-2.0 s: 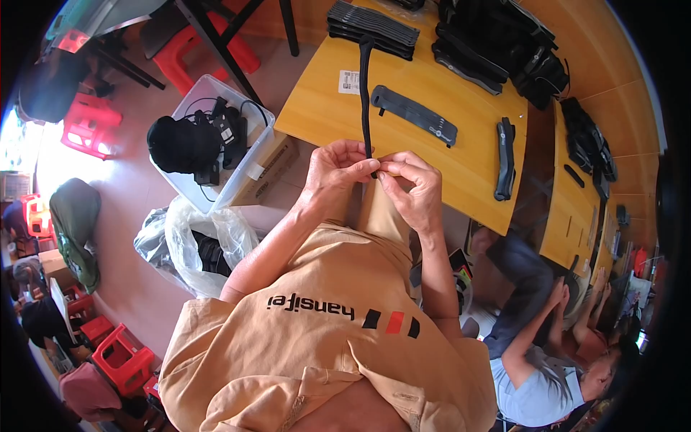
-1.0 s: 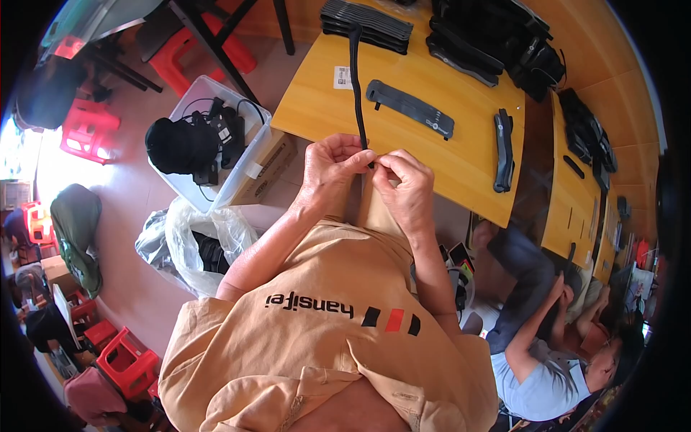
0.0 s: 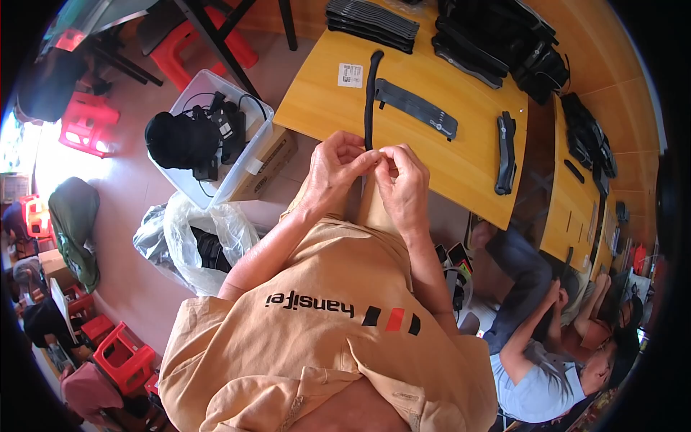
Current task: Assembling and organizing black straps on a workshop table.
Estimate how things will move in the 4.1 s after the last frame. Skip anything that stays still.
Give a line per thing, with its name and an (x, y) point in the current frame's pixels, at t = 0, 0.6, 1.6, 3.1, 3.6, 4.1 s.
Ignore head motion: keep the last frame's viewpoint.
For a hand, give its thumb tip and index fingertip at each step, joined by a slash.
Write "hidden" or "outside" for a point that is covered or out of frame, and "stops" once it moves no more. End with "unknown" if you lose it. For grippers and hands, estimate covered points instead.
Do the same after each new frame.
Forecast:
thin stack of black straps: (369, 108) (357, 108) (350, 106) (361, 110) (381, 106) (374, 116)
left hand: (373, 151)/(365, 143) (362, 156)/(351, 168) (356, 165)/(345, 156) (361, 164)/(352, 167) (362, 159)/(353, 168) (357, 159)/(351, 180)
right hand: (380, 159)/(382, 155) (367, 159)/(369, 158) (369, 157)/(370, 152) (372, 159)/(374, 152) (372, 161)/(370, 159) (360, 165)/(369, 157)

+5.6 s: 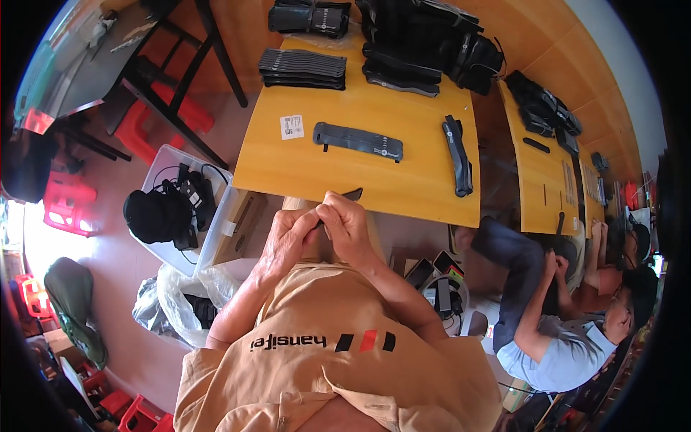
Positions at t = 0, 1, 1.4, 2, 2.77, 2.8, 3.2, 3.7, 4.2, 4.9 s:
thin stack of black straps: (337, 203) (267, 155) (275, 144) stops
black strap with white logo: (348, 197) (420, 221) (381, 232) (368, 197) (362, 181) (361, 180) (351, 154) stops
left hand: (314, 212)/(307, 242) (250, 183)/(267, 202) (335, 212)/(330, 178) (322, 168)/(321, 155) (337, 186)/(334, 189) (331, 181)/(328, 185) (317, 148)/(314, 150) stops
right hand: (317, 209)/(326, 219) (441, 214)/(440, 215) (407, 226)/(396, 223) (410, 200)/(406, 194) (405, 182)/(404, 175) (405, 182)/(405, 175) (398, 164)/(400, 162) stops

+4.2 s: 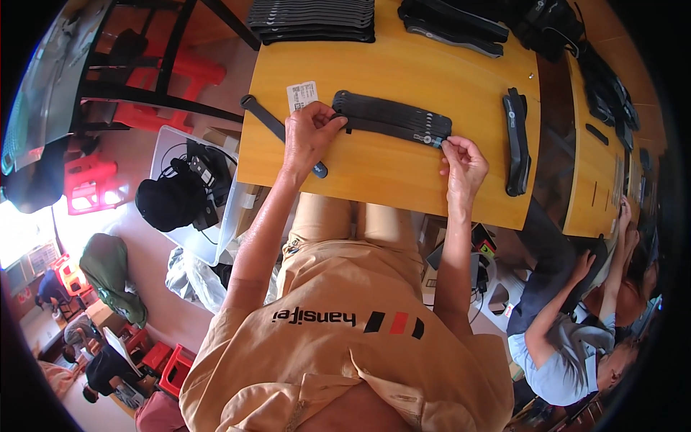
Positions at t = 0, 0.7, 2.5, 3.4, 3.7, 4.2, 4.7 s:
right hand: (445, 141)/(449, 139) (444, 141)/(446, 138) (443, 140)/(445, 138) (442, 139)/(445, 137) (443, 138)/(445, 137) (446, 135)/(446, 134) (399, 140)/(415, 108)

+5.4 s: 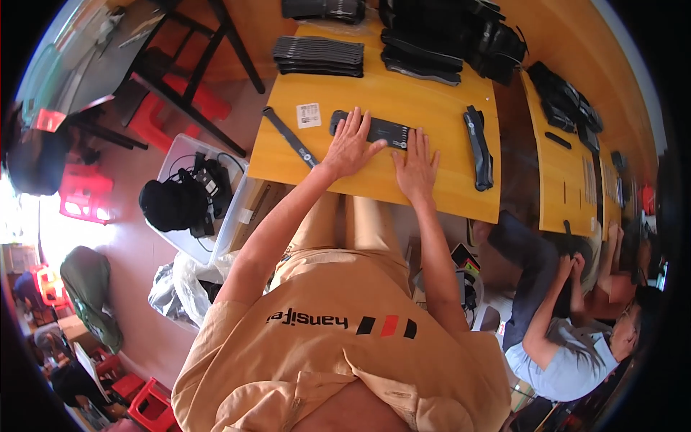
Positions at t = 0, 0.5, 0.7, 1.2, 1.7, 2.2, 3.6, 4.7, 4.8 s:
thin stack of black straps: (290, 138) (293, 137) (295, 132) (304, 152) (314, 153) (312, 153) (298, 166) (300, 162) (292, 165)
left hand: (380, 145)/(364, 111) (276, 174)/(288, 173) (293, 176)/(306, 176) (317, 170)/(330, 170) (331, 178)/(342, 179) (327, 177)/(338, 183) (317, 206)/(316, 210) (308, 197)/(310, 211) (308, 195)/(310, 212)
right hand: (396, 153)/(416, 131) (324, 170)/(323, 155) (329, 162)/(326, 154) (344, 189)/(341, 183) (353, 200)/(348, 195) (346, 200)/(341, 196) (324, 202)/(320, 198) (313, 200)/(311, 195) (312, 199)/(309, 195)

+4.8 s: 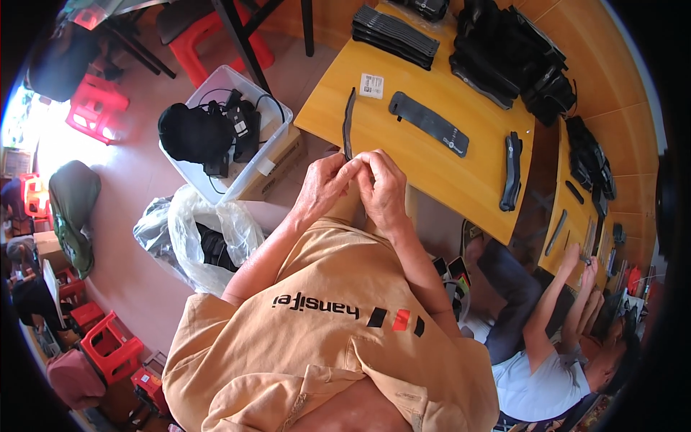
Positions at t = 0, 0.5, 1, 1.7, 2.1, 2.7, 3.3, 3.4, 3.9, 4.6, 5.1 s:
thin stack of black straps: (347, 126) (363, 124) (383, 130) (253, 181) (271, 91) (331, 102) (338, 99) stops
black strap with white logo: hidden hidden hidden (415, 196) (435, 226) (423, 212) (415, 185) (413, 180) (419, 140) stops
left hand: (358, 160)/(350, 179) (353, 166)/(343, 175) (363, 164)/(360, 184) (152, 159)/(147, 177) (233, 121)/(231, 140) (318, 140)/(320, 153) (390, 181)/(383, 186) (378, 168)/(373, 174) (386, 117)/(384, 119) stops
right hand: (360, 165)/(360, 161) (364, 162)/(361, 163) (365, 161)/(378, 165) (489, 192)/(488, 212) (451, 207)/(452, 224) (453, 215)/(452, 213) (454, 195)/(453, 185) (454, 194)/(453, 185) (455, 165)/(458, 162) (457, 161)/(461, 161) (458, 161)/(461, 161)

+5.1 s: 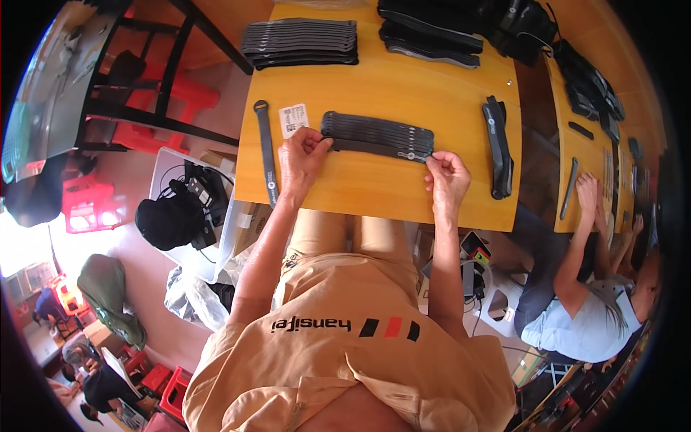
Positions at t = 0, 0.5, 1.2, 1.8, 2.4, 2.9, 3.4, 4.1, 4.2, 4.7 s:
left hand: (329, 141)/(321, 141) (326, 140)/(319, 142) (325, 139)/(317, 141) (325, 139)/(317, 141) (322, 134)/(314, 134) (389, 165)/(375, 121) (389, 165)/(372, 113) (368, 138)/(348, 96) (326, 131)/(311, 96) (242, 215)/(252, 208)

